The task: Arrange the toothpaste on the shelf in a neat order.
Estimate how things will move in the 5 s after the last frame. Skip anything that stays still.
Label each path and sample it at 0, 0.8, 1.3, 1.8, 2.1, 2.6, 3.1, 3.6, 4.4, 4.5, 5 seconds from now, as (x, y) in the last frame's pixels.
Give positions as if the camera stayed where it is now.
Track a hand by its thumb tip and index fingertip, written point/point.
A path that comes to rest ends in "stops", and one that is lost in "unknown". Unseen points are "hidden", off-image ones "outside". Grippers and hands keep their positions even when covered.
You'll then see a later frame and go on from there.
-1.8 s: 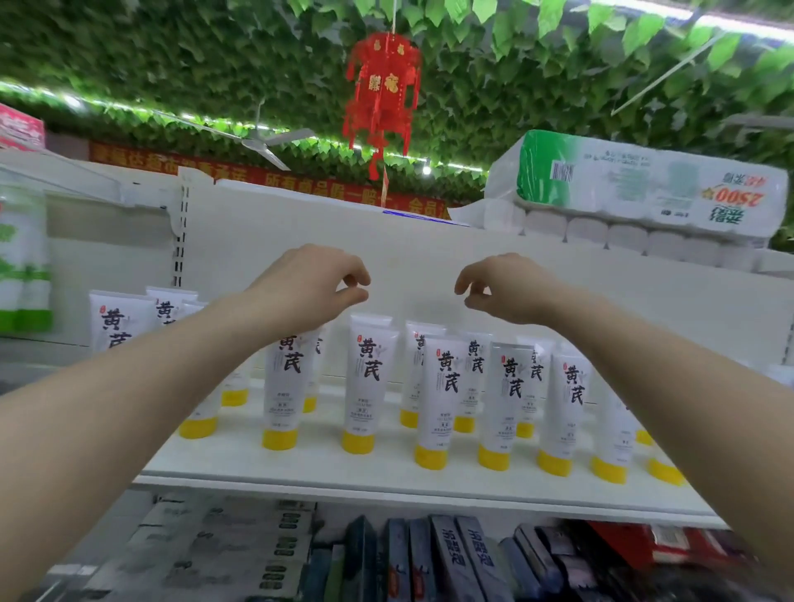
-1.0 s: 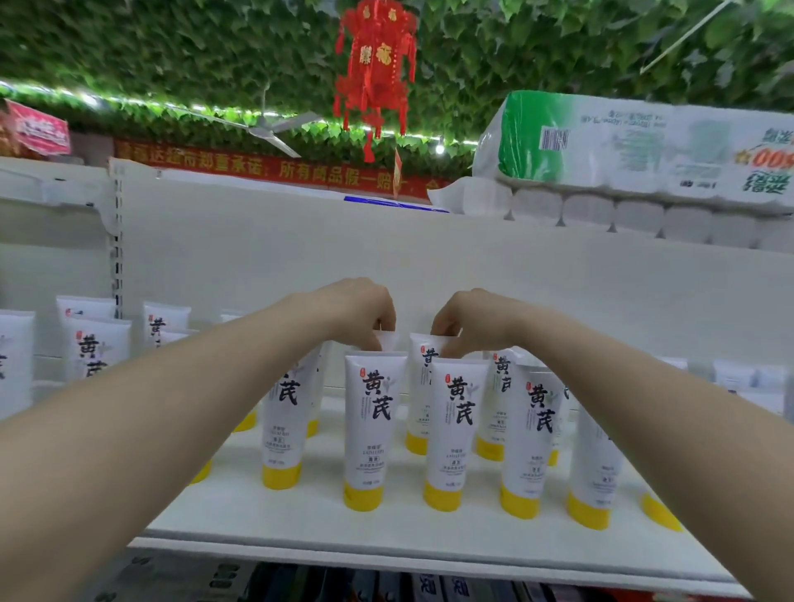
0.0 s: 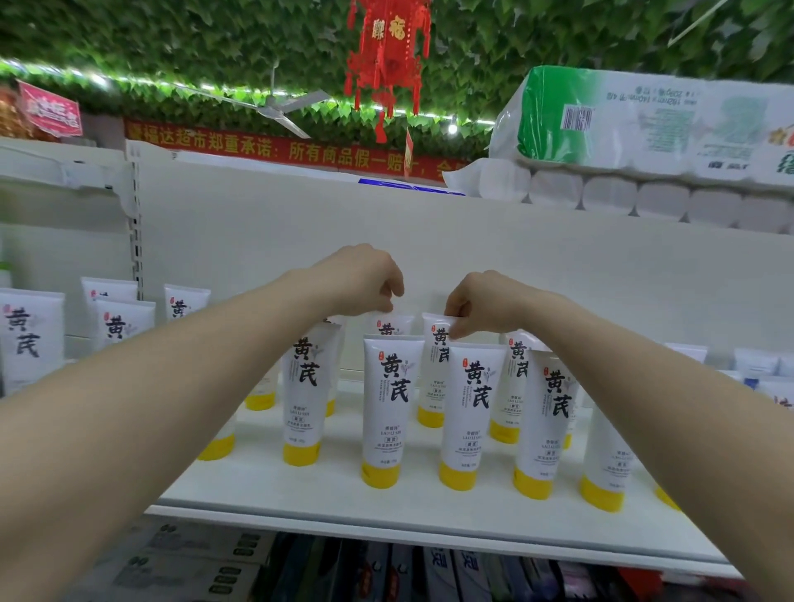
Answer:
white tube with yellow cap: (387, 410) (386, 410) (382, 407) (403, 432) stops
white tube with yellow cap: (468, 415) (460, 407) (450, 401) (452, 410) stops
white tube with yellow cap: (511, 387) (511, 387) (511, 387) (511, 387) (511, 387) (511, 387) (530, 341) (512, 338) (508, 336) (510, 336) (535, 399)
white tube with yellow cap: hidden hidden hidden hidden (591, 378) (591, 378) (588, 349) (574, 347) (545, 365) (545, 366) (579, 394)
left hand: (392, 302)/(402, 289) (401, 381)/(407, 341) (395, 374)/(401, 342) (411, 331)/(424, 297) (472, 313)/(481, 286) (528, 299)/(530, 278) (540, 349)/(535, 333) (510, 343)/(507, 331) (510, 342)/(509, 326) (511, 339)/(514, 321) (582, 374)/(563, 347)
right hand: (449, 333)/(448, 324) (467, 385)/(485, 367) (454, 373)/(469, 359) (503, 316)/(486, 313) (595, 303)/(569, 295) (620, 321)/(600, 300) (588, 356)/(569, 336) (572, 352)/(598, 343) (560, 353)/(547, 337) (564, 351)/(546, 333) (623, 375)/(606, 352)

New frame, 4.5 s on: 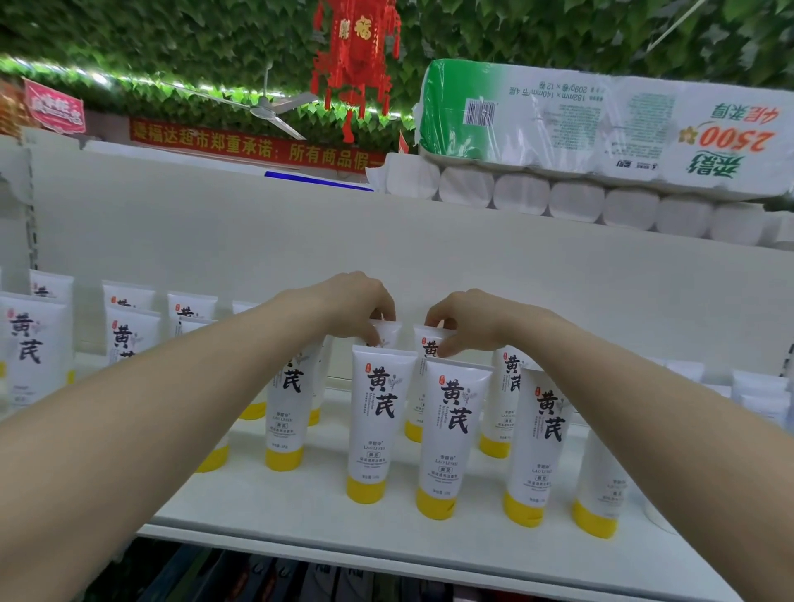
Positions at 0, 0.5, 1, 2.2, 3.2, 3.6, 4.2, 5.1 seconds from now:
white tube with yellow cap: (375, 425) (375, 425) (366, 417) (376, 447) stops
white tube with yellow cap: (448, 438) (448, 438) (437, 425) stops
white tube with yellow cap: (603, 475) (603, 475) (603, 475) (603, 475) (603, 475) (603, 475) (603, 475) (599, 453)
white tube with yellow cap: (385, 334) (352, 397) hidden hidden hidden hidden hidden hidden
white tube with yellow cap: (423, 366) (412, 394) (412, 394) (412, 394) hidden hidden hidden hidden
white tube with yellow cap: (502, 402) (502, 402) (502, 402) (502, 402) (525, 353) (498, 351) (498, 350) (514, 446)
left hand: (381, 337)/(393, 318) (394, 371)/(397, 344) (380, 393)/(374, 366) (394, 356)/(401, 320) (521, 361)/(515, 352) (499, 355)/(493, 344) (501, 357)/(499, 347) (566, 433)/(543, 401)
right hand: (437, 351)/(427, 332) (433, 374)/(437, 349) (430, 396)/(442, 374) (457, 334)/(457, 331) (570, 369)/(561, 357) (559, 367)/(561, 360) (556, 363)/(556, 358) (608, 426)/(603, 404)

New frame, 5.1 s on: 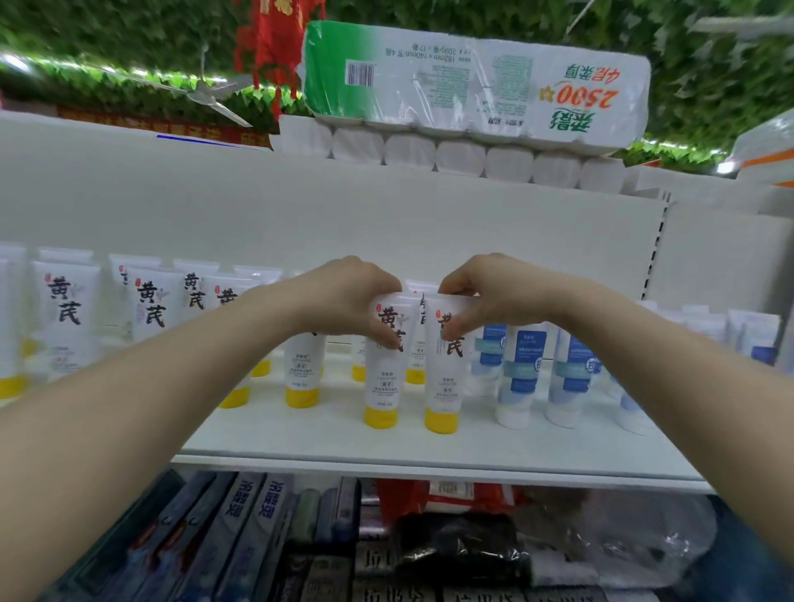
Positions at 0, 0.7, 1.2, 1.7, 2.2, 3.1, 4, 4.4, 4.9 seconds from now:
white tube with yellow cap: (387, 362) (377, 354) (375, 351) (409, 366) stops
white tube with yellow cap: (445, 364) (430, 353) (429, 351) (439, 350) stops
white tube with blue label: (574, 372) (574, 372) (574, 372) (574, 372) (574, 372) (574, 372) (574, 372) (574, 372) (565, 354)
white tube with blue label: (489, 350) (489, 350) (489, 350) (489, 350) (489, 350) (463, 334) (494, 326) stops
white tube with blue label: hidden hidden hidden (605, 343) (605, 343) (533, 333) stops
left hand: (403, 342)/(388, 319) (389, 334)/(370, 312) (390, 333)/(379, 311) (434, 260)/(439, 252) (513, 292)/(508, 276) (477, 299)/(470, 293) (528, 246)/(530, 236) (547, 342)/(541, 273) (547, 409)/(506, 367)
right hand: (441, 335)/(444, 319) (426, 325)/(433, 311) (421, 319)/(424, 310) (535, 259)/(519, 256) (554, 290)/(538, 272) (532, 306)/(537, 302) (574, 261)/(561, 248) (567, 337)/(572, 284) (568, 392)/(563, 349)

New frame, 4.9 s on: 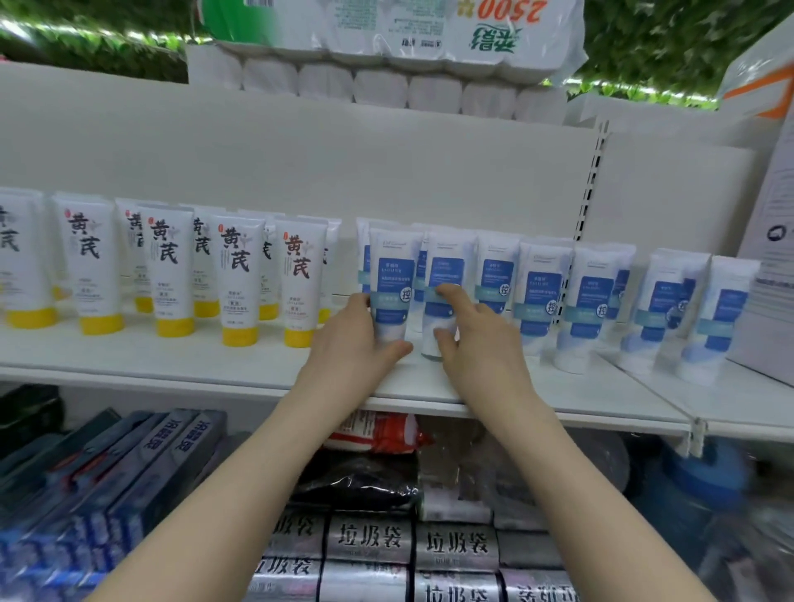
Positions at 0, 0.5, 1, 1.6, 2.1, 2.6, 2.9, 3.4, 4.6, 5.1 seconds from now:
white tube with blue label: (444, 288) (418, 324) (407, 314) (437, 290) stops
white tube with blue label: (365, 261) (365, 261) (365, 261) (365, 261) (365, 261) (365, 261) (365, 261) (385, 231) (371, 301) (371, 301)
white tube with blue label: (421, 273) (421, 273) (421, 273) (421, 273) (421, 273) (421, 273) (421, 273) (427, 231) (424, 224) (424, 224)
left hand: (413, 341)/(380, 300) (407, 339)/(380, 303) (393, 334)/(369, 301) (392, 340)/(367, 308) (380, 298)/(358, 229) (383, 193)/(386, 182) (393, 220)/(399, 204) (380, 235)/(388, 225) (376, 210)/(383, 206) (399, 260)/(393, 245)
right hand: (439, 325)/(439, 281) (420, 308)/(459, 295) (411, 318)/(426, 303) (411, 321)/(438, 300) (468, 248)/(478, 192) (464, 187)/(446, 187) (443, 204)/(417, 203) (436, 243)/(402, 237) (428, 221)/(422, 220) (426, 254)/(437, 251)

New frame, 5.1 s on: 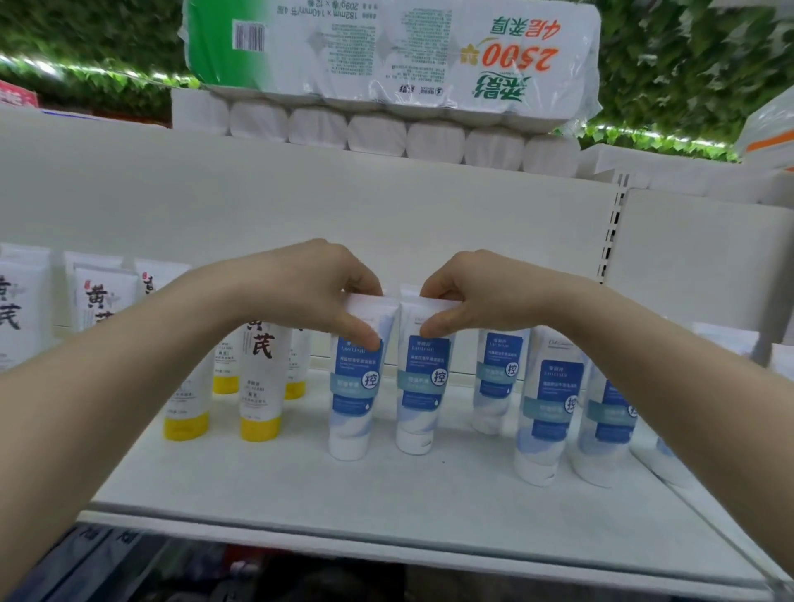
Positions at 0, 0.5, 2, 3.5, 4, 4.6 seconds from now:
white tube with blue label: (357, 376) (350, 371) (352, 403) stops
white tube with blue label: (550, 403) (550, 403) (550, 403) (561, 404) (512, 393) (508, 389)
white tube with blue label: (609, 416) (609, 416) (609, 416) (609, 416) (586, 395) (579, 392)
white tube with blue label: hidden hidden (563, 315) (627, 325) (552, 367) (552, 367)
left hand: (382, 342)/(376, 320) (370, 348)/(353, 327) (502, 321)/(496, 311) (605, 355)/(561, 339) (534, 355)/(498, 341) (532, 351)/(510, 339)
right hand: (416, 331)/(431, 325) (419, 330)/(423, 325) (548, 325)/(554, 314) (614, 313)/(607, 324) (580, 356)/(586, 344) (571, 349)/(581, 340)

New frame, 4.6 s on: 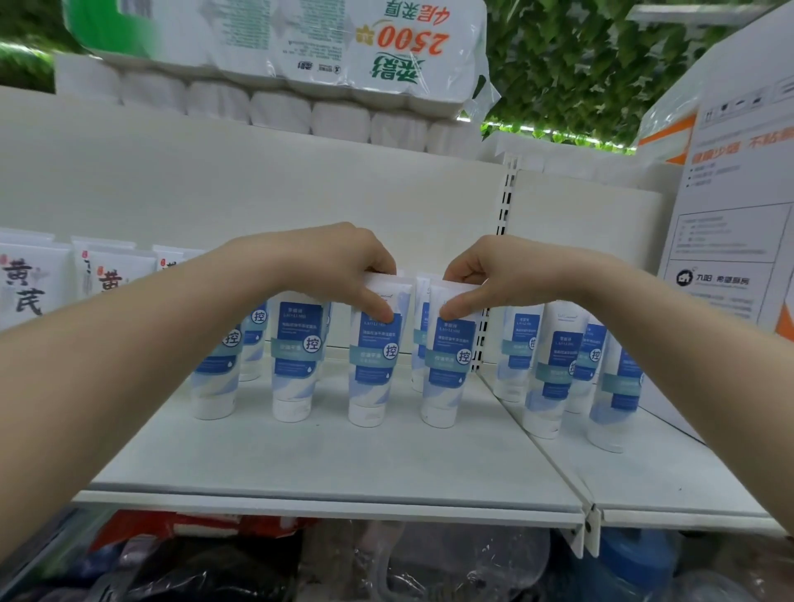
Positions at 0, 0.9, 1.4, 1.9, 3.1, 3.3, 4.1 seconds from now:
white tube with blue label: hidden (389, 269) (390, 266) (480, 344) stops
white tube with blue label: (422, 329) (430, 300) (436, 280) (473, 331) stops
white tube with blue label: (589, 354) (589, 354) (589, 354) (589, 354) (596, 337) (591, 338) (590, 344)
left hand: (397, 313)/(382, 303) (380, 277)/(378, 277) (379, 280)/(376, 277) (382, 266)/(391, 257) (517, 298)/(513, 292) (513, 298)/(508, 289) (571, 236)/(562, 237)
right hand: (435, 310)/(453, 305) (445, 285)/(446, 282) (448, 286)/(440, 280) (477, 256)/(470, 251) (557, 309)/(569, 304) (559, 314)/(553, 308) (606, 268)/(592, 264)

